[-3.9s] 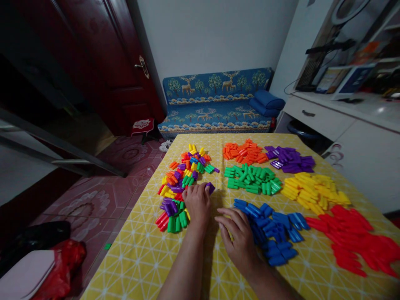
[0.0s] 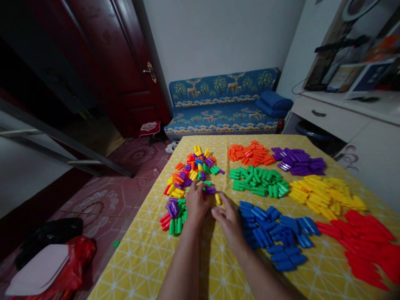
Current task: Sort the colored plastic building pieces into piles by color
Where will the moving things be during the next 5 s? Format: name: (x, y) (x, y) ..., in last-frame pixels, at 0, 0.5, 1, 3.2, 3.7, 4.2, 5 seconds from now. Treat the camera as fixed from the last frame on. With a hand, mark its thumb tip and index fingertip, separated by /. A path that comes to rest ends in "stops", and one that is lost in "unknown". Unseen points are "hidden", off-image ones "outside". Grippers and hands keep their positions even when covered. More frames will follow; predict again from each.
purple building piece: (209, 191) (197, 180) (218, 187) hidden hidden hidden hidden
green building piece: (208, 184) (206, 183) (230, 191) hidden hidden hidden hidden
left hand: (207, 195)/(208, 186) (201, 182)/(200, 180) (221, 190)/(219, 183) (240, 198)/(243, 203) (240, 198)/(243, 205) (209, 194)/(206, 184) (210, 187)/(210, 183)
right hand: (214, 208)/(218, 193) (212, 209)/(217, 194) (231, 196)/(232, 187) unknown

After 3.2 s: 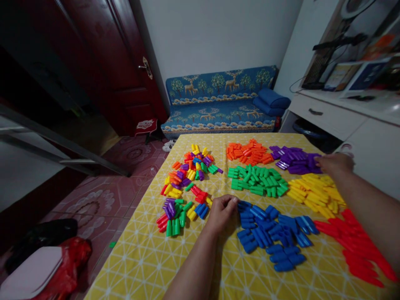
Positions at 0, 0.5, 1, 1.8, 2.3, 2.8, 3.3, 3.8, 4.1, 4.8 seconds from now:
red building piece: (201, 197) (201, 197) (202, 195) (204, 191) (230, 208) (335, 241) (334, 236) (353, 248) (353, 248) hidden
red building piece: (196, 191) (196, 191) (197, 192) (200, 193) (216, 204) (210, 199) (213, 201) (225, 200) (229, 206) (330, 233)
left hand: (239, 197)/(242, 203) (239, 198)/(241, 204) (208, 194)/(205, 183) (208, 187)/(209, 183) (227, 196)/(231, 196) (213, 187)/(220, 190) (216, 188)/(223, 191) (202, 185)/(225, 180) (205, 188)/(231, 183) (199, 183)/(209, 178)

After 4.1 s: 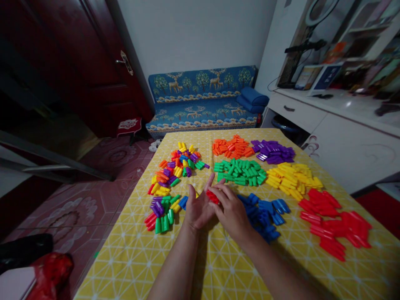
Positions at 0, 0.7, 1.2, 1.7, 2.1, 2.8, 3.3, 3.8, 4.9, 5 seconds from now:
red building piece: (213, 197) (298, 211) hidden hidden hidden hidden hidden hidden hidden hidden
blue building piece: (184, 203) (184, 203) (184, 203) (184, 203) (184, 203) (198, 188) (216, 187) (246, 197) stops
cluster of red, green and purple pieces: (159, 217) (159, 217) (159, 217) (159, 217) (165, 205) (175, 198) stops
left hand: (190, 182)/(216, 176) (186, 179)/(195, 173) (187, 179)/(195, 173) (179, 187)/(179, 181) (184, 210)/(173, 193) (200, 192)/(204, 182) (213, 189)/(216, 184) (245, 200)/(248, 194) (189, 179)/(195, 175) (199, 179)/(206, 176)
right hand: (214, 201)/(205, 189) (291, 207)/(287, 198) (265, 194)/(260, 190) (201, 216)/(193, 212) (200, 220)/(191, 216) (201, 216)/(195, 211) (194, 251)/(183, 250) (205, 237)/(194, 234) (205, 227)/(194, 225) (204, 227)/(194, 225)

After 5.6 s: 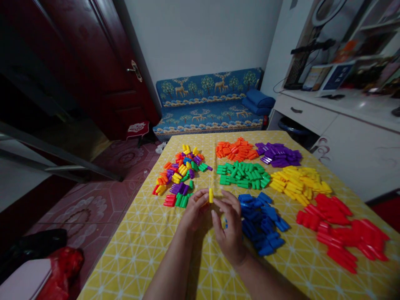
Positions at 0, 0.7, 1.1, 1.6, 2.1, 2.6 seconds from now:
single yellow building piece: (211, 195) (220, 215) (212, 215) (306, 173) hidden hidden
yellow building piece: hidden (200, 193) (206, 188) (210, 193) (215, 193) (268, 173)
left hand: (210, 193)/(210, 191) (199, 186)/(201, 184) (210, 191)/(208, 182) (208, 186)/(214, 188) (212, 190)/(218, 184) (213, 189)/(221, 186)
right hand: (217, 212)/(212, 201) (223, 203)/(220, 199) (218, 214)/(209, 212) (310, 177)/(308, 174) (222, 195)/(220, 183) (268, 177)/(264, 170)

